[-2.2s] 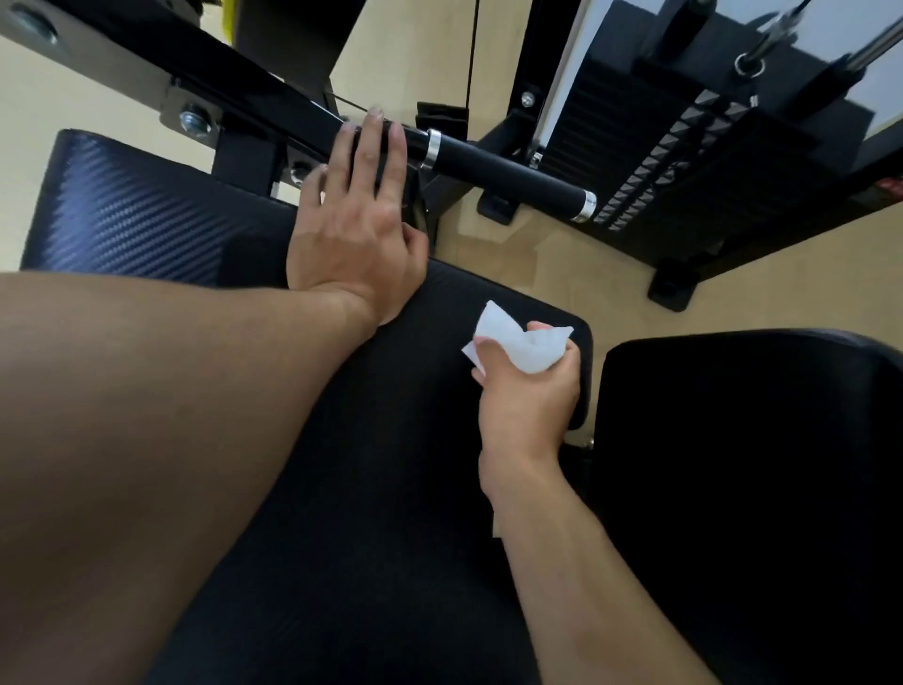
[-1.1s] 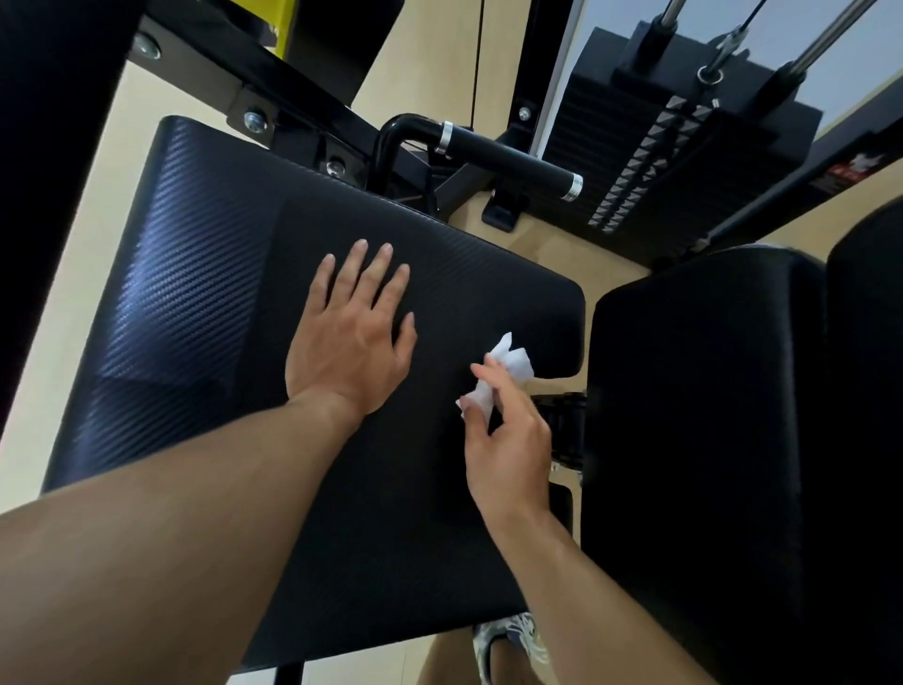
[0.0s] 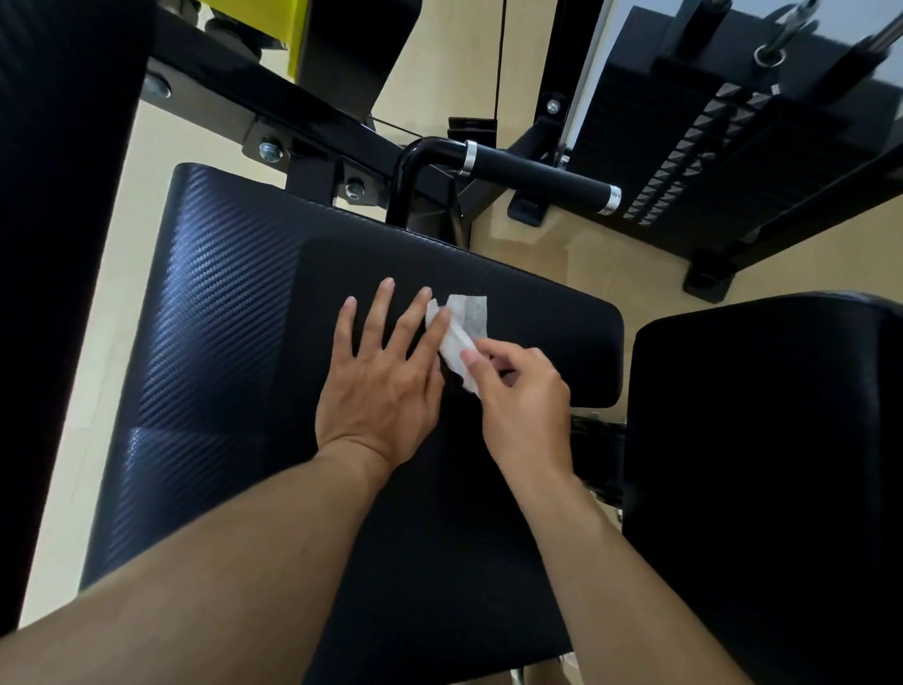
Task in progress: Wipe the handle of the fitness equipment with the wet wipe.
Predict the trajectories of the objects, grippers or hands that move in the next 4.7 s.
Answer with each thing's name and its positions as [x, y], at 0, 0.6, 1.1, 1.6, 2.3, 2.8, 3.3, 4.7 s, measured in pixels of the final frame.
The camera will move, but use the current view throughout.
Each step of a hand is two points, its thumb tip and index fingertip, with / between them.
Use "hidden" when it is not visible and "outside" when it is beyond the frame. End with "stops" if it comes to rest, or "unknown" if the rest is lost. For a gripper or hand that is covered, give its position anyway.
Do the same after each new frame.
white wet wipe: [460, 335] [484, 333] [492, 349] [501, 353] [503, 329] [497, 321] [495, 333] [404, 323]
left hand: [436, 360]/[435, 304] [432, 357]/[424, 330] [421, 367]/[419, 360] [430, 357]/[421, 325] [420, 358]/[421, 305] [424, 356]/[422, 302] [424, 356]/[421, 306] [369, 417]/[322, 357]
right hand: [472, 347]/[480, 333] [498, 337]/[518, 324] [517, 326]/[541, 310] [553, 336]/[572, 302] [483, 338]/[521, 295] [472, 340]/[504, 295] [467, 344]/[503, 295] [382, 360]/[390, 297]

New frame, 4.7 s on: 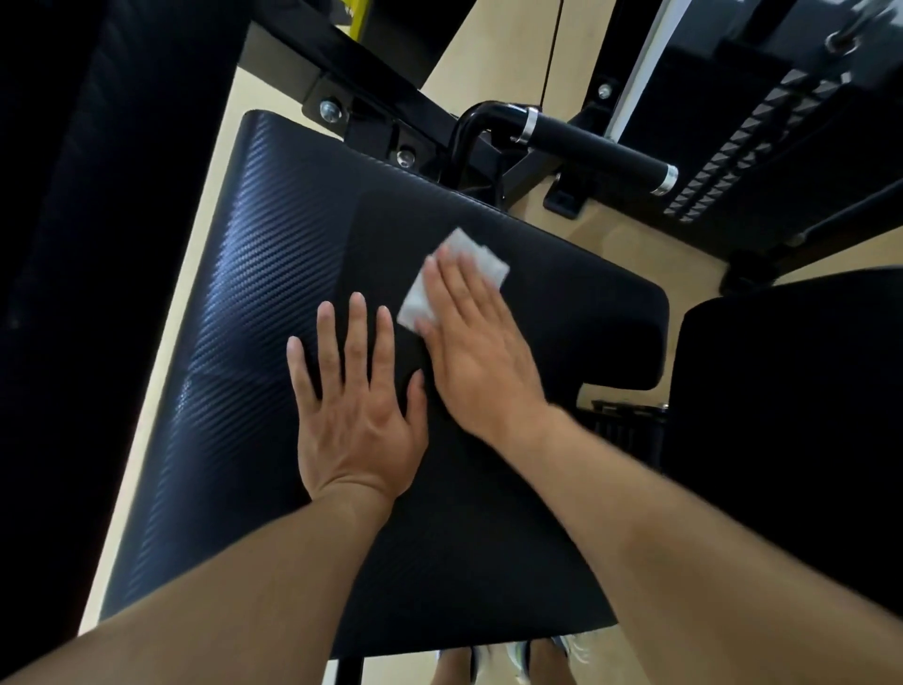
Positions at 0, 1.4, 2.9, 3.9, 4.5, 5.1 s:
white wet wipe: [453, 282] [510, 231] [465, 451] [543, 384] [470, 291] [368, 271]
left hand: [412, 373]/[371, 309] [410, 373]/[369, 309] [403, 515]/[389, 444] [392, 510]/[390, 445] [386, 520]/[386, 449] [394, 516]/[386, 446]
right hand: [430, 317]/[441, 256] [489, 241]/[518, 192] [433, 477]/[467, 416] [504, 391]/[550, 349] [438, 312]/[463, 253] [348, 313]/[347, 245]

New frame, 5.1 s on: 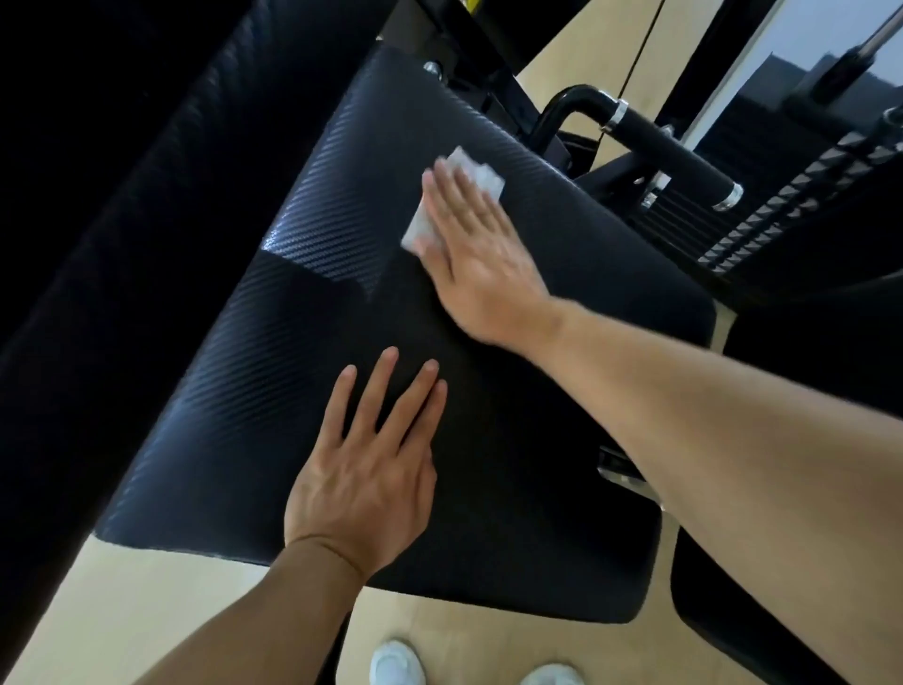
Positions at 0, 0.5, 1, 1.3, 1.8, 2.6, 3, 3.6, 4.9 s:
white wet wipe: [453, 202] [435, 167] [525, 426] [487, 585] [462, 535] [582, 289] [647, 365] [680, 281] [593, 493]
left hand: [425, 449]/[428, 379] [428, 445]/[429, 380] [426, 444]/[427, 378] [427, 445]/[429, 378] [432, 450]/[434, 378] [429, 444]/[434, 377] [428, 445]/[431, 378] [429, 450]/[446, 382] [427, 440]/[445, 380]
right hand: [426, 235]/[437, 175] [405, 192]/[423, 136] [496, 428]/[537, 381] [456, 607]/[491, 538] [433, 557]/[461, 486] [558, 306]/[581, 251] [627, 386]/[666, 343] [637, 261]/[684, 249] [538, 482]/[600, 454]

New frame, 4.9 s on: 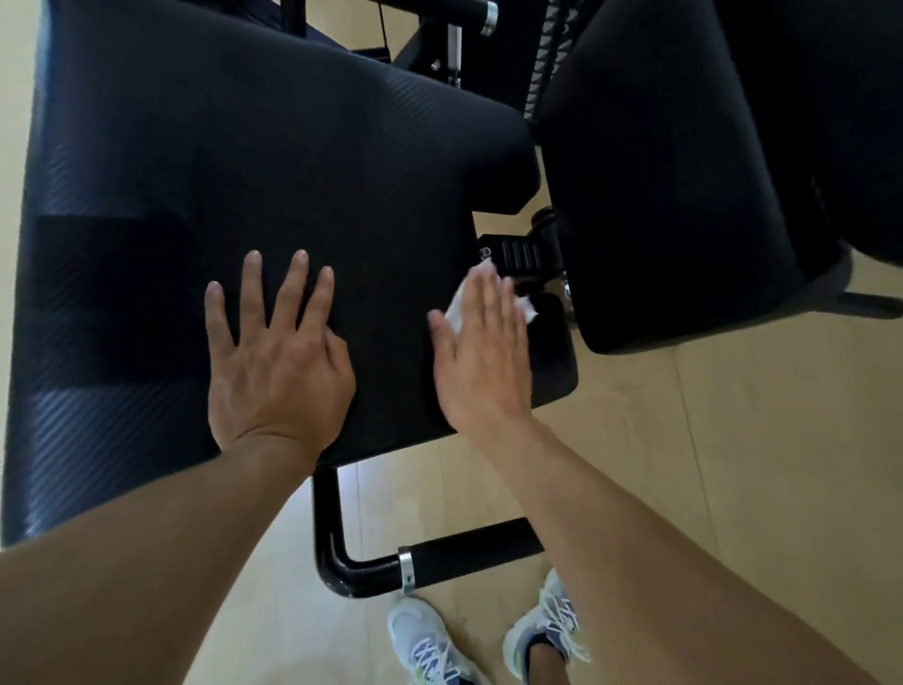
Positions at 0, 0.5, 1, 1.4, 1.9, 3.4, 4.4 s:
white wet wipe: [488, 302] [543, 336] [440, 336] [358, 154] [214, 164] [249, 424] [332, 320]
left hand: [321, 326]/[310, 268] [325, 325]/[312, 267] [327, 330]/[313, 268] [333, 324]/[272, 256] [328, 320]/[269, 253] [293, 543]/[198, 538] [330, 461]/[258, 421]
right hand: [439, 315]/[481, 271] [528, 337]/[568, 315] [407, 366]/[414, 304] [327, 178]/[328, 123] [231, 199]/[173, 150] [278, 495]/[209, 440] [326, 355]/[287, 309]

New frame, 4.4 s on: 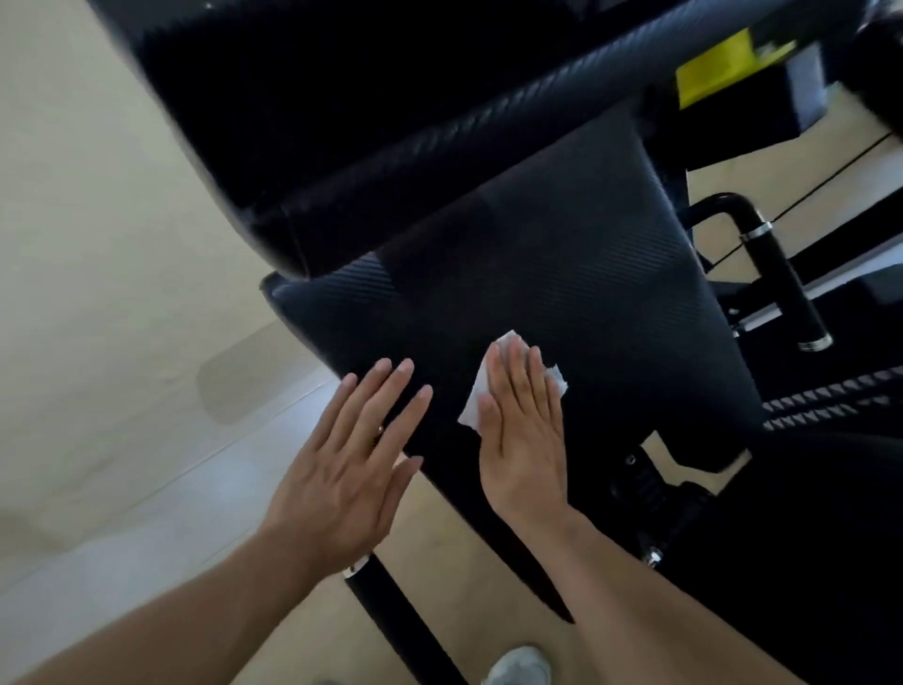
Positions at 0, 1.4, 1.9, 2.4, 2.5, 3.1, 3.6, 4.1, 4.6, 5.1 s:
white wet wipe: [514, 381] [590, 166] [629, 168] [636, 200] [620, 159] [542, 163] [643, 229] [632, 256] [605, 260] [534, 154]
left hand: [417, 448]/[421, 380] [540, 302]/[538, 247] [541, 299]/[545, 227] [536, 291]/[526, 210] [537, 291]/[525, 209] [531, 294]/[507, 209] [530, 295]/[519, 224] [530, 296]/[515, 231] stops
right hand: [488, 394]/[499, 344] [568, 173]/[579, 125] [603, 168]/[629, 128] [610, 199]/[632, 158] [590, 156]/[622, 118] [534, 156]/[524, 138] [618, 219]/[652, 192] [619, 254]/[617, 229] [580, 285]/[579, 246] [507, 173]/[489, 148]

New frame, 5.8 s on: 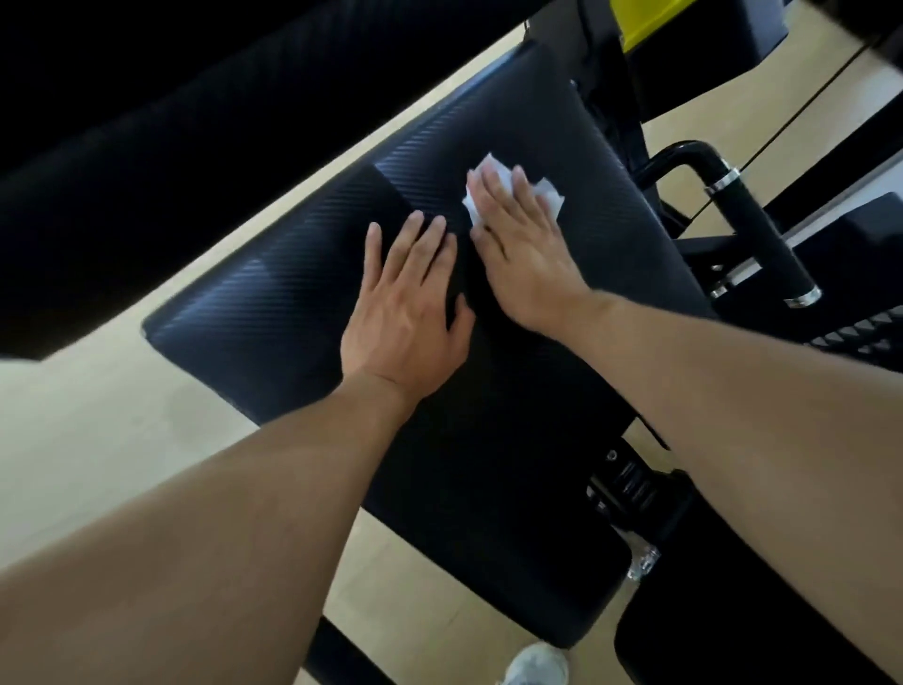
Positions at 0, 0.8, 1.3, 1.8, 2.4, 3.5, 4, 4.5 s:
white wet wipe: [511, 198] [485, 370] [470, 278] [309, 384] [321, 382] [463, 530] [532, 315] [537, 125]
left hand: [459, 292]/[441, 227] [331, 484]/[274, 413] [298, 490]/[238, 426] [295, 483]/[239, 427] [289, 495]/[229, 425] [337, 523]/[382, 447] [415, 411]/[433, 367] [457, 286]/[430, 223]
right hand: [481, 226]/[477, 170] [445, 397]/[456, 337] [435, 310]/[437, 251] [309, 444]/[272, 379] [298, 443]/[284, 370] [414, 554]/[448, 485] [489, 337]/[515, 277] [507, 123]/[516, 82]

